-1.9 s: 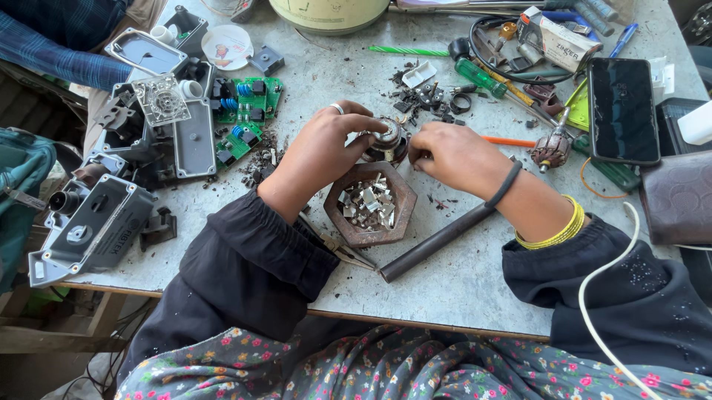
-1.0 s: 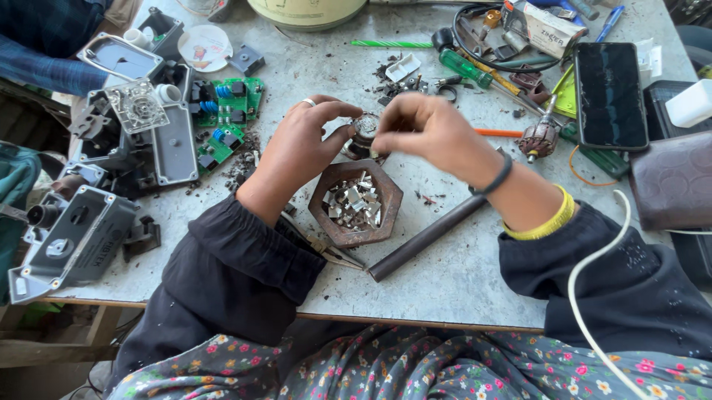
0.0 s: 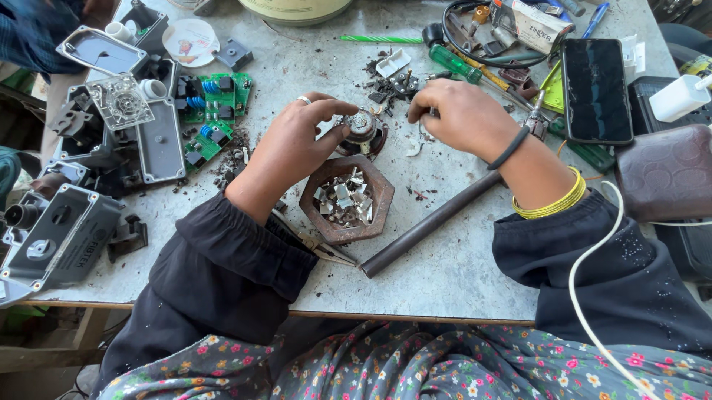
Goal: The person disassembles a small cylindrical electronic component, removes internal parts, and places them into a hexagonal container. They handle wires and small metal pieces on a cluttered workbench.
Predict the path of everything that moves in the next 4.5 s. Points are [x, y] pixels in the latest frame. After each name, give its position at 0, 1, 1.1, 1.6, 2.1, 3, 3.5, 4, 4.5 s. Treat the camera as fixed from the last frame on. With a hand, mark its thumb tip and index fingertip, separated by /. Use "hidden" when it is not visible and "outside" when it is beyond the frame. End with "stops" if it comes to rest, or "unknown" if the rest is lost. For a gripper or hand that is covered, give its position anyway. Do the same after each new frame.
small round metal speaker: [362, 131] [370, 143] stops
white rectangular plastic housing: [393, 63] [393, 63] [393, 63] [393, 63] [403, 63] [309, 79] [261, 88] stops
left hand: [348, 129]/[357, 110] [329, 107]/[342, 86] [328, 104]/[341, 82] [373, 110]/[399, 97] [367, 86]/[385, 74] [375, 101]/[371, 93] [376, 74]/[396, 60] [379, 73]/[394, 55] [402, 86]/[411, 80]
right hand: [421, 128]/[416, 125] [410, 95]/[385, 85] [422, 82]/[400, 71] [438, 88]/[414, 67] [440, 84]/[425, 64] [435, 85]/[426, 71] [436, 86]/[428, 71] [435, 87]/[423, 73] [436, 93]/[426, 78]

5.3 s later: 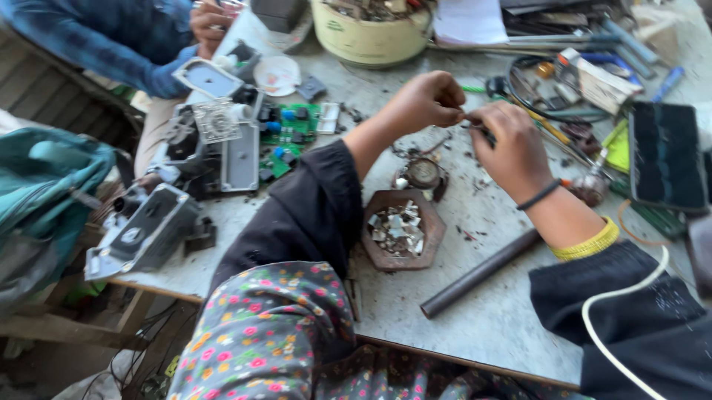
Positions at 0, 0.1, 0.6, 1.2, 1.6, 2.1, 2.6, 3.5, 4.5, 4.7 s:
left hand: [462, 117]/[462, 103] [457, 120]/[460, 107] [432, 123]/[435, 119] [429, 118]/[435, 115] [426, 130]/[433, 128] [436, 133]/[435, 130] [431, 137]/[431, 132] [466, 122]/[462, 126] [408, 111]/[419, 107] [382, 91]/[392, 89]
right hand: [473, 131]/[474, 118] [472, 131]/[472, 120] [492, 155]/[490, 148] [506, 204]/[503, 200] [491, 190]/[488, 184] [467, 149]/[469, 142] [465, 146]/[466, 140] [469, 137]/[471, 128] [434, 177]/[427, 169] [431, 176]/[427, 168]

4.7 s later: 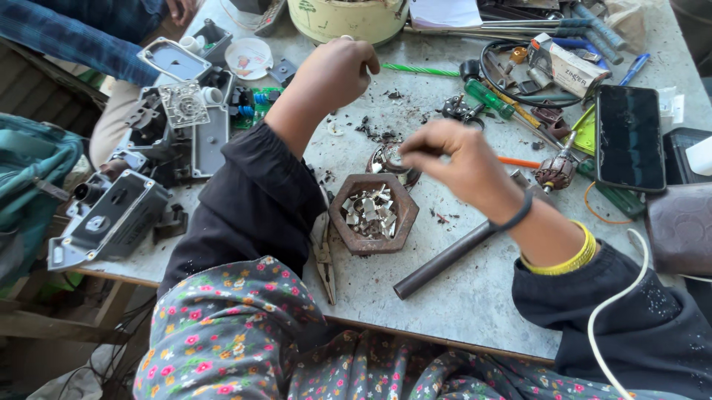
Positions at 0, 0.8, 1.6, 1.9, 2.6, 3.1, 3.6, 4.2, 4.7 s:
small round metal speaker: [390, 160] [390, 160] [390, 160] [390, 160] [432, 175] [426, 159] stops
left hand: [362, 75]/[373, 73] [410, 142]/[417, 131] [408, 123]/[419, 116] [402, 124]/[420, 121] [423, 153]/[434, 141] [410, 132]/[436, 124] [373, 98]/[400, 86] [363, 88]/[375, 85] [357, 100]/[357, 97]
right hand: [410, 160]/[405, 151] [426, 145]/[425, 139] [426, 145]/[420, 139] [424, 163]/[397, 150] [468, 129]/[450, 129] [467, 131]/[449, 132] [461, 133]/[450, 134] [451, 135]/[452, 131] [449, 140]/[449, 133]

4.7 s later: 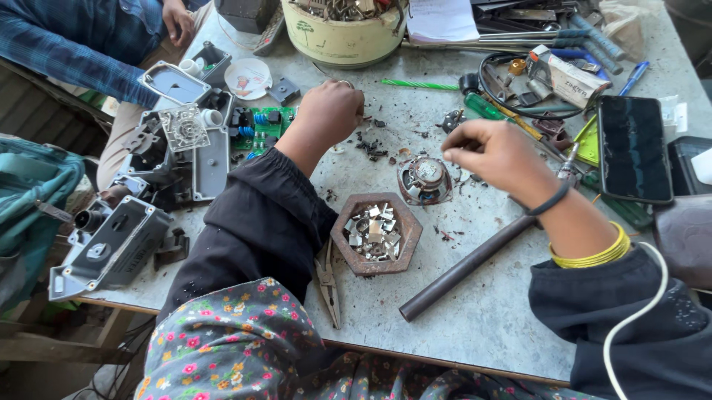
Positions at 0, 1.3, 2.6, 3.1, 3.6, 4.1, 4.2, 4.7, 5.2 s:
short thin copper wire: hidden hidden hidden hidden [426, 152] [437, 150] [427, 151] outside hidden
left hand: [355, 116]/[355, 112] [402, 116]/[406, 108] [372, 130]/[374, 121] [390, 147]/[393, 138] [415, 156]/[416, 150] [376, 142]/[379, 122] [376, 152]/[380, 125] [355, 128]/[367, 120] [390, 168]/[404, 155]
right hand: [449, 156]/[449, 149] [434, 162]/[436, 154] [439, 167]/[438, 157] [447, 161]/[438, 155] [434, 158]/[433, 140] [455, 150]/[456, 148] [448, 163]/[446, 160] outside outside

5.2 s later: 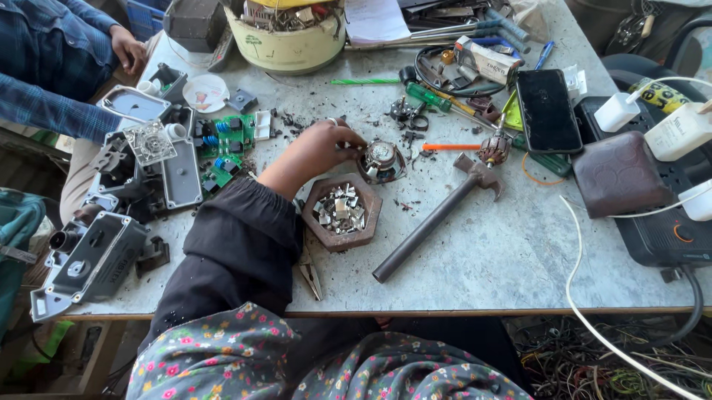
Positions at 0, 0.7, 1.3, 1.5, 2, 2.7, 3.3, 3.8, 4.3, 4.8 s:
small round metal speaker: [382, 159] [367, 150] [376, 149] [376, 149] [376, 149] [376, 149] [374, 148] [340, 118] [345, 116] [347, 119]
left hand: [355, 154]/[365, 142] [339, 146]/[346, 136] [337, 130]/[340, 122] [342, 136]/[343, 128] [342, 139]/[345, 131] [351, 138]/[355, 129] [374, 165]/[374, 126] [348, 125]/[332, 95] [342, 113]/[333, 82] [338, 106]/[332, 83]
right hand: [619, 371]/[619, 363] [408, 145]/[408, 142] [409, 131]/[409, 126] [398, 136]/[398, 130] [398, 140]/[395, 131] [408, 133]/[395, 122] [435, 118]/[423, 119] [420, 146]/[419, 141] [425, 154]/[427, 149] [399, 132]/[403, 127]

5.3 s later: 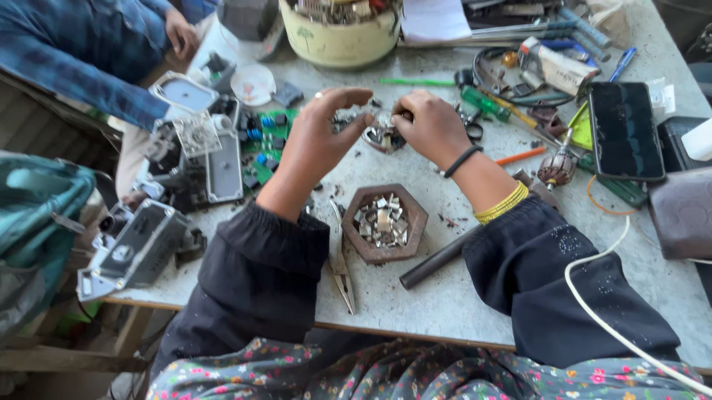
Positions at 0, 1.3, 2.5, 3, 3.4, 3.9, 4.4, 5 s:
thin orange-handled tool: [521, 157] [477, 175] [493, 160] [464, 162] [497, 174] stops
left hand: [374, 117]/[370, 91] [380, 154]/[379, 147] [342, 138]/[342, 146] [370, 173]/[363, 176] [359, 158]/[353, 157] [375, 159]/[378, 149] [380, 153]/[388, 129] [380, 143]/[385, 130]
right hand: [395, 117]/[400, 113] [485, 154]/[481, 153] [427, 188]/[412, 187] [479, 161]/[473, 153] [502, 140]/[493, 135] [486, 125]/[476, 119] [450, 151]/[441, 145] [437, 160]/[442, 157]

